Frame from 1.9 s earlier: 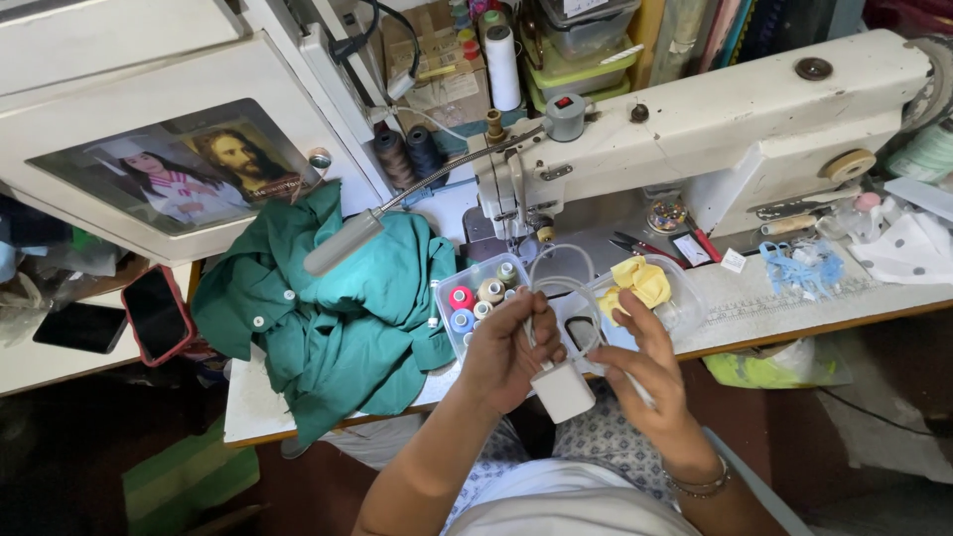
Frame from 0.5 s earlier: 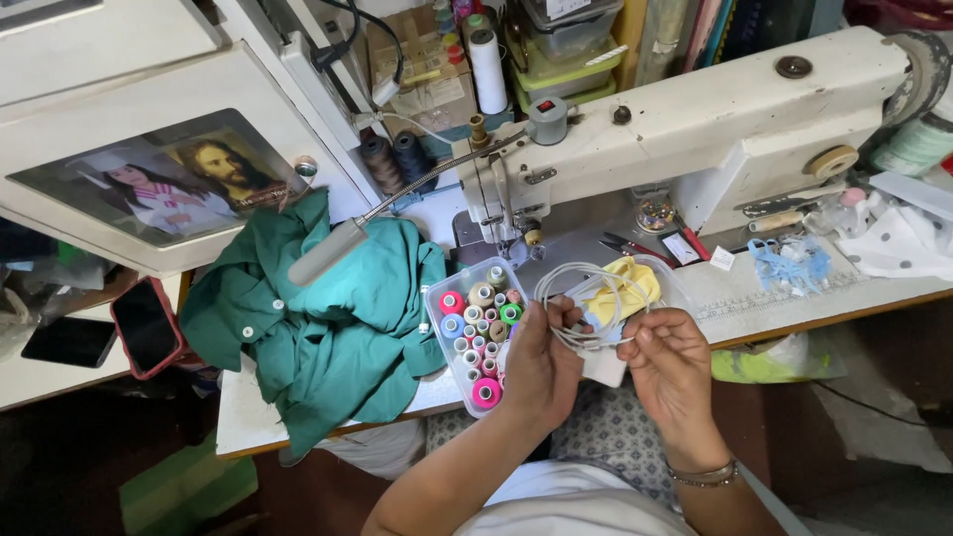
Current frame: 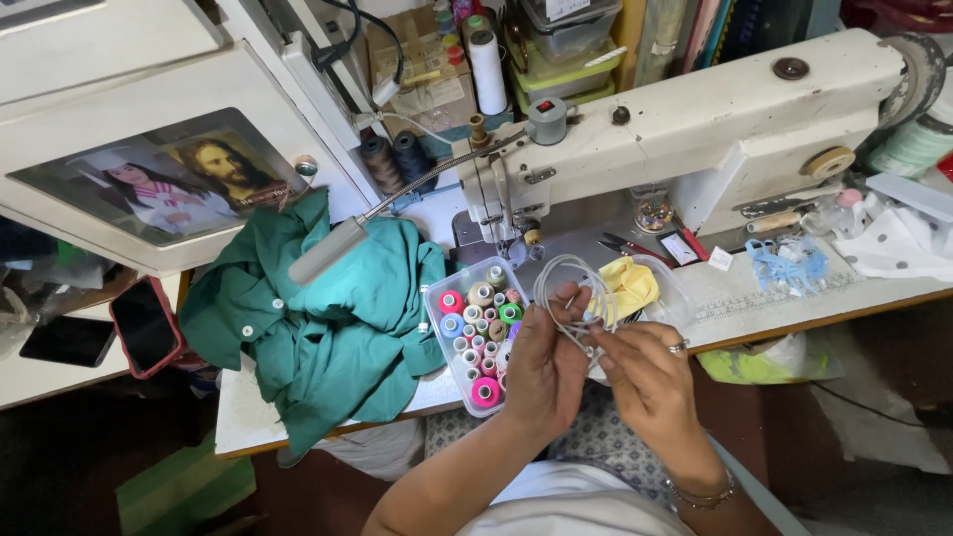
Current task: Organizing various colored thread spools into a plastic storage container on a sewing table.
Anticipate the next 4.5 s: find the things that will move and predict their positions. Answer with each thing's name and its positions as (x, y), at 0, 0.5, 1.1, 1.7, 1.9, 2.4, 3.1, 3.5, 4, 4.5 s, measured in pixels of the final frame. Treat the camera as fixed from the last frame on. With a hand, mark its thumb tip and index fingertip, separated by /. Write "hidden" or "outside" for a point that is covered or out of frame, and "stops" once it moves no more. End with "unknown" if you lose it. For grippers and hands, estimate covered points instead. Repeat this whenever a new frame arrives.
white charger with coiled cable: (576, 307) (601, 333) (626, 362) (610, 293) (631, 287) (668, 288) (725, 290) (703, 302) (603, 329) (602, 325)
clear open plastic tub: (637, 298) (637, 298) (637, 298) (637, 298) (637, 298) (637, 298) (622, 317) (636, 321) (604, 309) (604, 309)
small yellow cloth: (625, 287) (625, 287) (625, 287) (625, 287) (625, 287) (625, 287) (630, 276) (625, 322) (592, 307) (592, 307)
left hand: (538, 312)/(558, 321) (567, 319)/(583, 308) (603, 352)/(597, 298) (563, 258)/(576, 250) (591, 254)/(602, 239) (630, 296)/(634, 266) (633, 308)/(625, 308) (610, 322)/(599, 332) (491, 353)/(498, 321) (454, 380)/(447, 382)
right hand: (605, 358)/(595, 333) (596, 382)/(599, 330) (653, 383)/(628, 363) (657, 288)/(620, 304) (687, 267)/(650, 269) (677, 279)/(670, 273) (739, 274)/(731, 281) (710, 283)/(702, 296) (601, 313)/(600, 304) (609, 305)/(605, 287)

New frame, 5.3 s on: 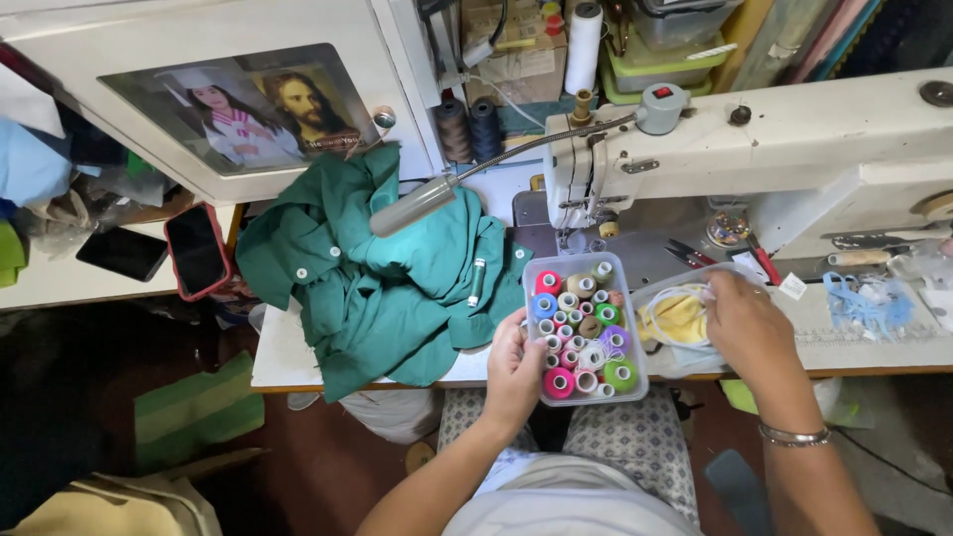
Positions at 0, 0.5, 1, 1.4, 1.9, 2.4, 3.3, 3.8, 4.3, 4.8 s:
white charger with coiled cable: (683, 316) (685, 313) (694, 321) (685, 315) (683, 311) (691, 316) (670, 327) (706, 319) stops
left hand: (539, 341)/(549, 332) (543, 330)/(539, 335) (536, 337)/(536, 334) (537, 339)/(541, 335) (538, 339)/(540, 317) (536, 339)/(537, 315) (534, 339)/(537, 315) (459, 256)/(446, 233) (445, 245)/(432, 218) (440, 242)/(433, 222)
right hand: (713, 303)/(707, 284) (698, 315)/(702, 276) (743, 325)/(736, 310) (721, 323)/(729, 286) (685, 348)/(693, 288) (738, 325)/(732, 295) (691, 327)/(672, 294) (688, 142)/(655, 98) outside outside

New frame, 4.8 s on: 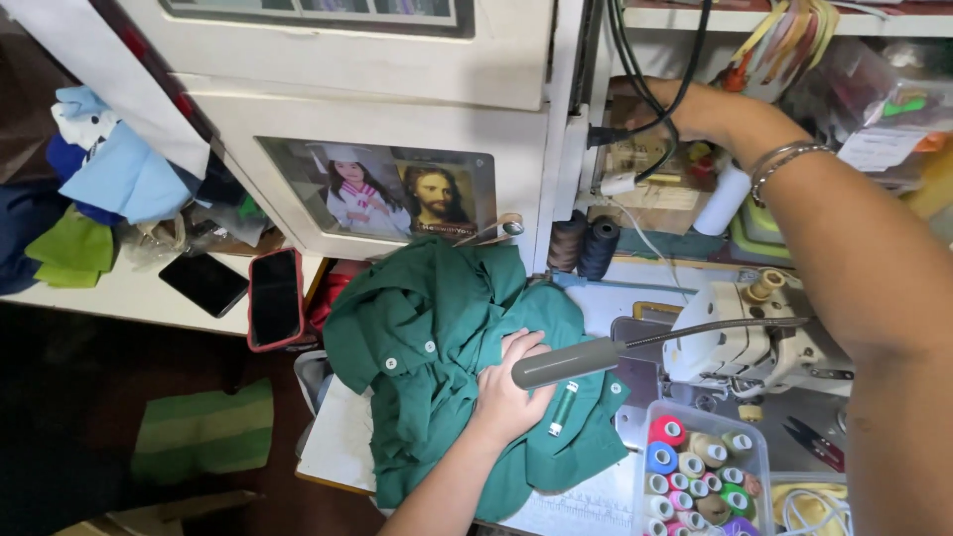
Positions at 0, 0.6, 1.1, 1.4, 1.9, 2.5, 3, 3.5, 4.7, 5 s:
clear box of thread spools: (703, 479) (703, 479) (703, 479) (703, 479) (701, 495) (704, 510) (698, 509) (690, 504) (655, 513) (660, 513)
translucent plastic lid: hidden hidden outside (770, 517) (727, 508) (741, 523) (739, 525) (732, 522) (687, 527) (690, 529)
left hand: (555, 375)/(549, 349) (555, 378)/(547, 341) (556, 378)/(550, 350) (565, 382)/(561, 364) (691, 430)/(680, 400) (710, 444)/(693, 405) (703, 497)/(686, 434) (705, 516)/(671, 436) outside/(634, 519) outside/(609, 515)
right hand: (625, 125)/(613, 92) (704, 102)/(699, 99) outside outside outside outside outside outside outside outside

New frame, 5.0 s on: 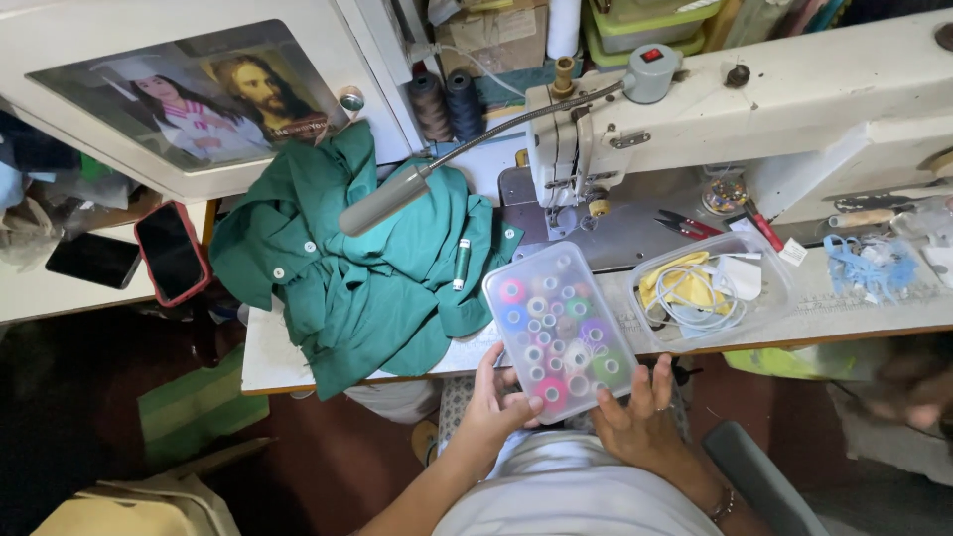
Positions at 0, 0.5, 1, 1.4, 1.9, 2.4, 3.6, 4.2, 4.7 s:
clear box of thread spools: (558, 333) (565, 325) (602, 337) (626, 343) (599, 311) (596, 311) (600, 310) (623, 369) (705, 118)
translucent plastic lid: (558, 331) (565, 321) (607, 304) (628, 304) hidden hidden (601, 303) (637, 342) (715, 56)
left hand: (538, 397)/(500, 344) (556, 386)/(530, 340) (543, 378)/(483, 310) (556, 381)/(535, 284) (557, 343)/(533, 288) (555, 332)/(532, 284) (558, 313)/(549, 292) (547, 390)/(516, 306) (594, 331)/(582, 286)
right hand: (596, 401)/(600, 392) (593, 382)/(600, 368) (633, 399)/(688, 331) (677, 395)/(715, 309) (658, 337)/(663, 286) (666, 348)/(660, 275) (679, 320)/(669, 279) (678, 422)/(718, 355) (742, 225)/(839, 144)

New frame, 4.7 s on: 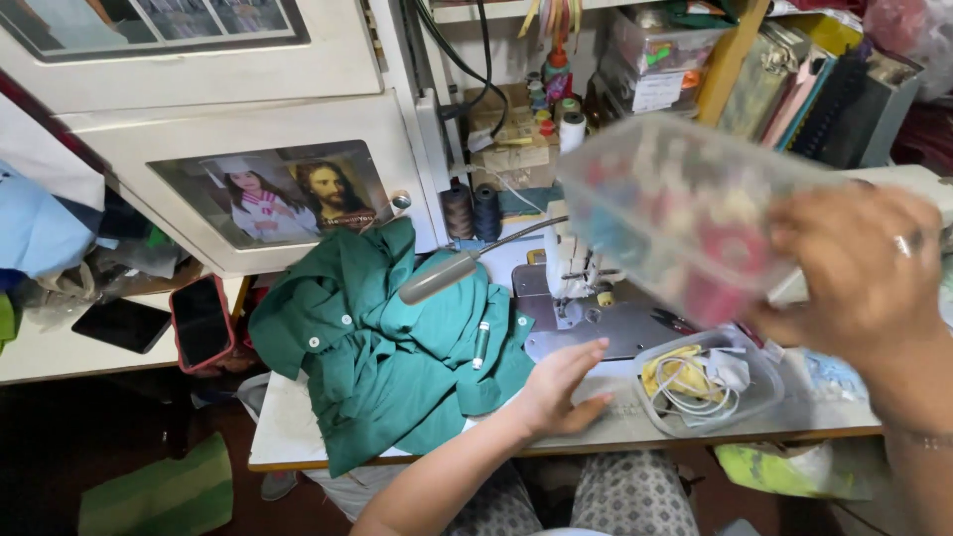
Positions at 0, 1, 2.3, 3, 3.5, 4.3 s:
white charger with coiled cable: (704, 380) (704, 380) (704, 380) (711, 389) (774, 238) hidden
clear box of thread spools: (692, 220) (496, 79) (503, 100) stops
translucent plastic lid: (697, 182) (486, 56) (505, 74) (505, 74) (505, 74) hidden
clear open plastic tub: (707, 383) (707, 383) (707, 383) (714, 393) (749, 241) (536, 67)
small yellow cloth: (677, 374) (677, 374) (677, 374) (689, 379) (715, 223) hidden
left hand: (607, 396)/(598, 352) (595, 378)/(601, 360) (588, 358)/(592, 339) (599, 371)/(601, 355) (597, 376)/(599, 362) (598, 381)/(603, 364)
right hand: (726, 297)/(783, 241) (537, 80)/(520, 57) (709, 188)/(687, 137) (759, 440)/(768, 430) (824, 297)/(851, 270) (551, 77)/(584, 70)

